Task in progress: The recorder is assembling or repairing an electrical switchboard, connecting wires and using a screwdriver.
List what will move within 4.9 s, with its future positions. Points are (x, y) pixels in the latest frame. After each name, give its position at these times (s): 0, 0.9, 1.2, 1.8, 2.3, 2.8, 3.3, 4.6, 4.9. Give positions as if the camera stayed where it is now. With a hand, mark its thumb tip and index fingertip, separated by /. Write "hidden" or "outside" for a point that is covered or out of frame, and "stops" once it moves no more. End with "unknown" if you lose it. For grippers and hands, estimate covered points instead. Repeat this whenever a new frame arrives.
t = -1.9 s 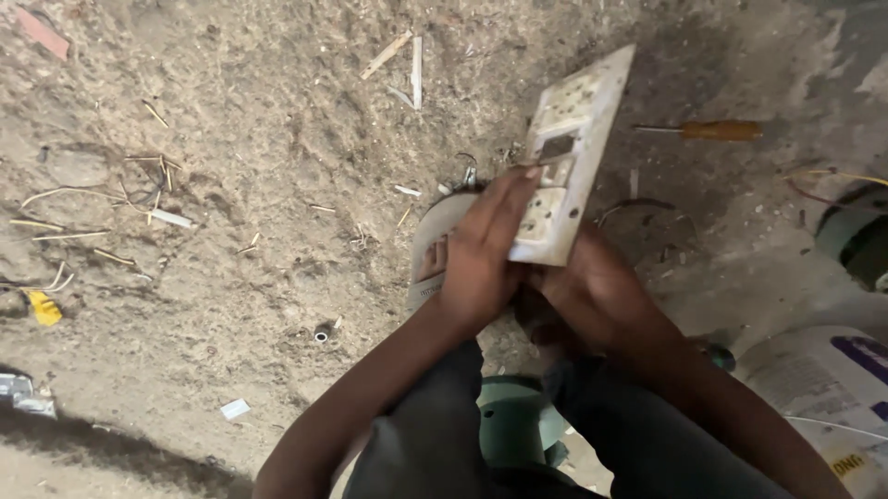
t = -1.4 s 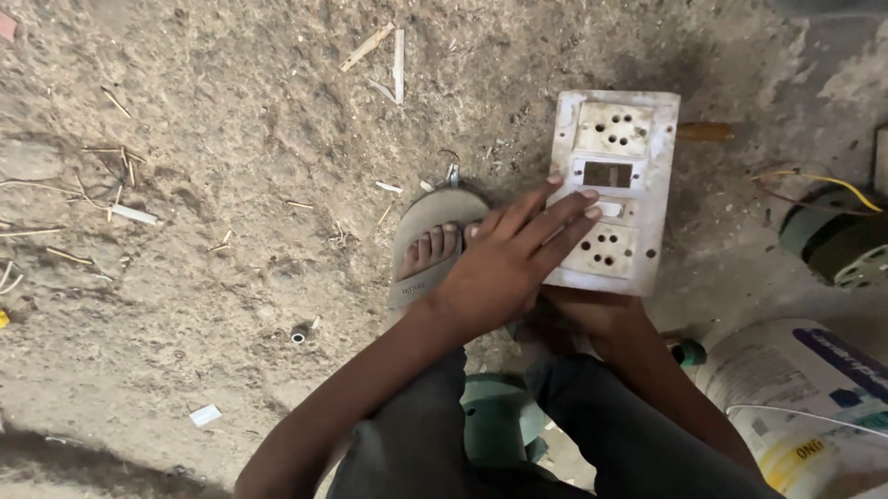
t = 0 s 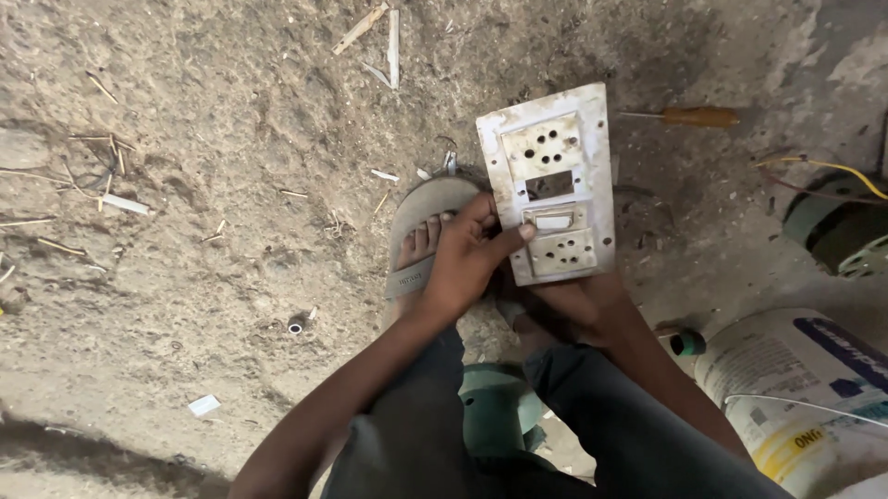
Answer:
white switchboard faceplate: (551, 186) (536, 199) (554, 195) (545, 196) (539, 204) (441, 181) (394, 165) (313, 165) (356, 180)
white five-pin socket: (542, 146) (536, 161) (558, 156) (549, 158) (542, 166) (434, 140) (378, 115) (280, 122) (335, 139)
white five-pin socket: (562, 252) (531, 263) (541, 255) (536, 259) (532, 265) (452, 248) (419, 235) (360, 230) (391, 247)
left hand: (528, 231)/(529, 208) (510, 236)/(507, 207) (517, 232)/(511, 188) (513, 230)/(504, 186) (514, 239)/(502, 187) (421, 227)/(355, 143) (388, 215)/(350, 147) (322, 222)/(266, 159) (356, 232)/(310, 174)
right hand: (529, 263)/(528, 219) (562, 235)/(558, 219) (576, 224)/(571, 208) (568, 226)/(564, 213) (569, 235)/(573, 207) (713, 227)/(723, 206) (670, 207)/(683, 186) (516, 209)/(506, 194) (642, 211)/(646, 203)

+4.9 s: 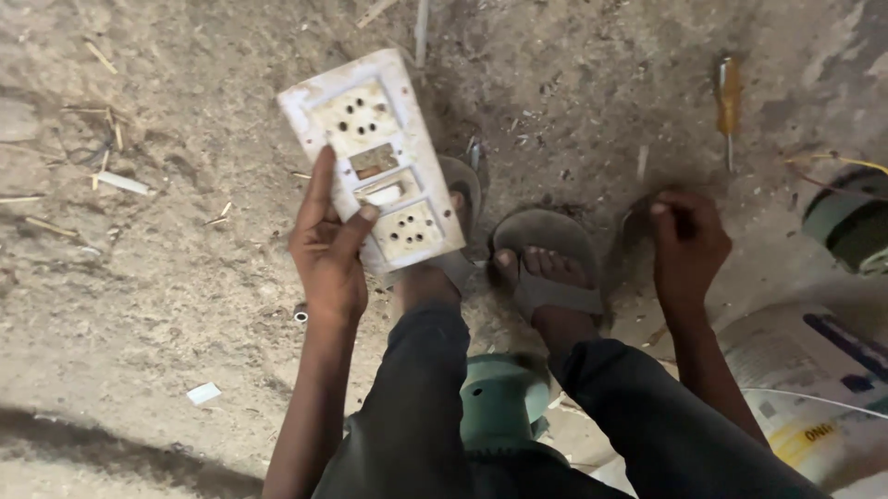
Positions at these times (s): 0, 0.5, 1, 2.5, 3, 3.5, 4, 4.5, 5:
white switchboard faceplate: (375, 161) (392, 164) (408, 164) (636, 164) (637, 150) (587, 169) (577, 167) (564, 162) (565, 185)
yellow-handled screwdriver: (728, 108) (728, 108) (728, 108) (782, 199) (824, 215) (681, 166) (704, 188) (677, 187) hidden
white five-pin socket: (355, 118) (377, 118) (383, 116) (680, 156) (691, 145) (631, 166) (629, 171) (616, 167) (588, 128)
white five-pin socket: (407, 231) (423, 237) (439, 225) hidden hidden hidden hidden hidden (553, 253)
left hand: (373, 214)/(328, 153) (390, 222)/(347, 151) (409, 213)/(364, 152) (571, 227)/(622, 205) (575, 205)/(618, 109) (529, 226)/(572, 145) (574, 219)/(619, 136) (574, 214)/(610, 123) (534, 177)/(574, 167)
right hand: (657, 205)/(662, 197) (682, 269)/(679, 272) (598, 263)/(591, 240) (719, 212)/(828, 158) (762, 197)/(805, 193) (672, 177)/(693, 159) (695, 196)/(722, 190) (676, 207)/(684, 195) (761, 212)/(785, 201)

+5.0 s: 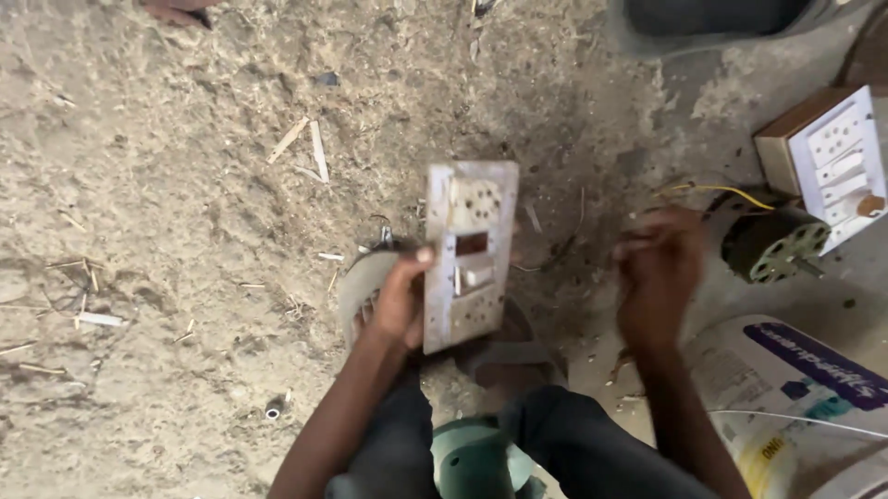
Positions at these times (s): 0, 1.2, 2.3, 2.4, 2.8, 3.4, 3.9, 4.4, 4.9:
white switchboard faceplate: (469, 252) (514, 284) (528, 295) (520, 293) (512, 303) (511, 307) (505, 304) stops
white five-pin socket: (476, 202) (519, 304) (525, 323) (521, 320) (512, 328) (518, 332) (509, 325) stops
left hand: (433, 255)/(480, 232) (514, 288)/(514, 271) (537, 298)/(552, 259) (534, 296)/(543, 257) (514, 302)/(536, 268) (521, 315)/(532, 272) (513, 311)/(520, 268) (505, 310)/(508, 255) (497, 311)/(502, 265)
right hand: (633, 245)/(647, 233) (542, 323)/(544, 264) (591, 324)/(576, 275) (573, 328)/(565, 264) (568, 336)/(555, 281) (557, 341)/(541, 293) (545, 333)/(527, 288) stops

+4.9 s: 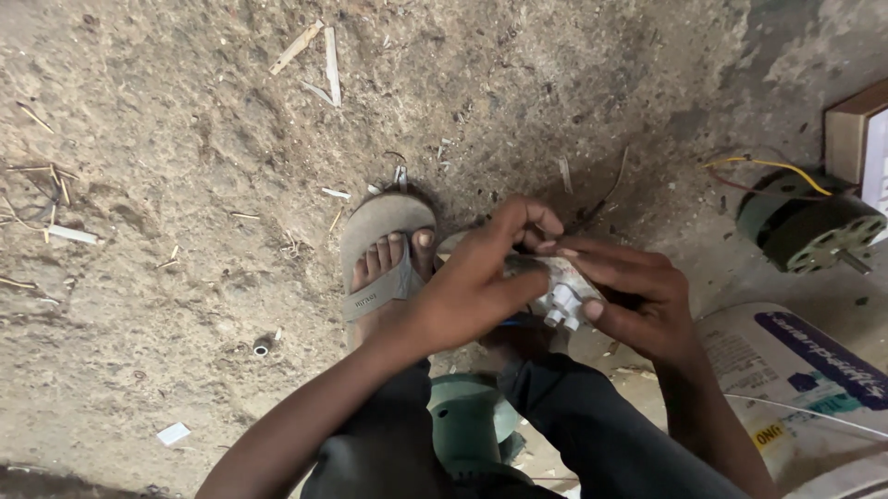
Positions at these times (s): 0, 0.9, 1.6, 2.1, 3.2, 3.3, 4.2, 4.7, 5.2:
white switchboard faceplate: (538, 274) (540, 264) (545, 254) (555, 256) (545, 182) (530, 186) (606, 275) (563, 300) (560, 302)
yellow-handled screwdriver: hidden hidden hidden hidden hidden (611, 204) (801, 388) (623, 255) hidden
white five-pin socket: (562, 304) (567, 288) (578, 283) (585, 268) (606, 26) stops
white five-pin socket: hidden hidden hidden hidden hidden (493, 236) (554, 275) (543, 280) (538, 275)
left hand: (536, 279)/(548, 227) (544, 263)/(558, 219) (565, 267)/(581, 207) (581, 261)/(584, 190) (526, 204)/(502, 128) (500, 228)/(471, 152) (558, 226)/(573, 213) (548, 223)/(544, 220) (540, 211)/(533, 212)
right hand: (588, 305)/(570, 256) (595, 283)/(582, 235) (603, 274)/(596, 225) (613, 256)/(609, 205) (568, 222)/(578, 180) (595, 212)/(613, 171) (649, 313)/(700, 279) (570, 261)/(568, 250) (550, 255)/(565, 222)

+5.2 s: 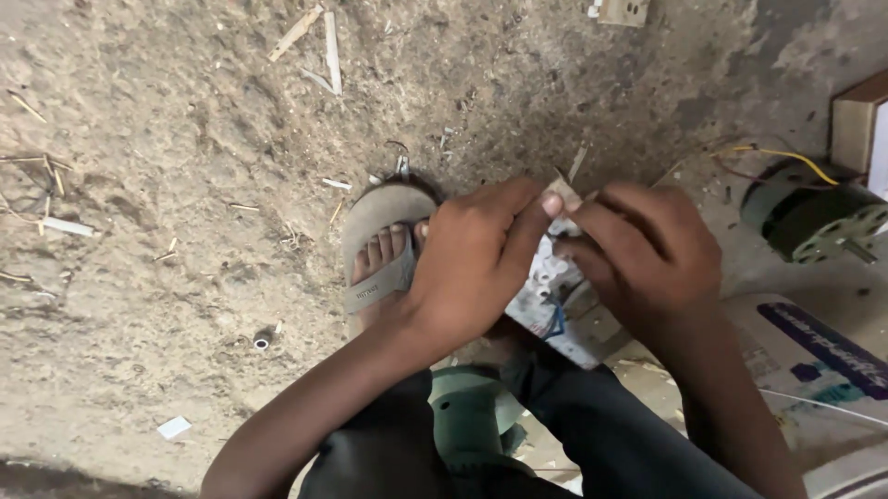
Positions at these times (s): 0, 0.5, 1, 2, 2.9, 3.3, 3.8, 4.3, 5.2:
white switchboard faceplate: (572, 298) (568, 291) (564, 292) (566, 286) (565, 283) (537, 177) (522, 207) (543, 228) (600, 139)
yellow-handled screwdriver: hidden hidden hidden hidden hidden (631, 204) hidden hidden (643, 189)
white five-pin socket: (549, 270) (535, 257) (537, 254) (532, 253) (530, 250) hidden hidden hidden (483, 210)
left hand: (553, 204)/(546, 205) (517, 205)/(520, 191) (522, 204)/(522, 192) (528, 194)/(521, 200) (527, 193)/(522, 195) (483, 168)/(475, 131) (479, 174)/(485, 154) (535, 206)/(520, 155) (490, 236)/(501, 188)
right hand: (561, 250)/(578, 216) (577, 241)/(536, 192) (574, 224)/(546, 193) (587, 217)/(562, 178) (571, 232)/(549, 220) (581, 213)/(581, 185) (519, 263)/(519, 219) (565, 257)/(569, 255) (620, 183)/(655, 124)

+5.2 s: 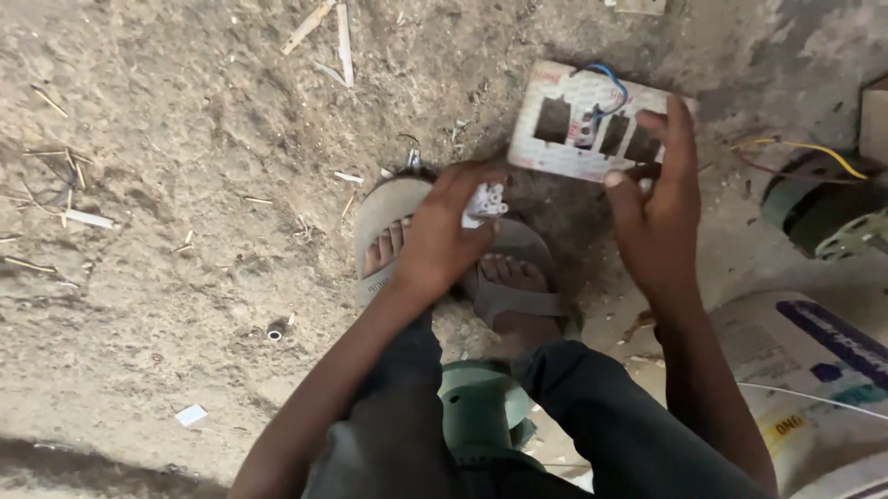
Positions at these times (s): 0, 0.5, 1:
white switchboard faceplate: (599, 128) (593, 147) (593, 147)
white five-pin socket: (484, 202) (550, 208) (604, 159)
left hand: (491, 228)/(502, 180) (523, 246)/(560, 167) (557, 210)/(579, 107)

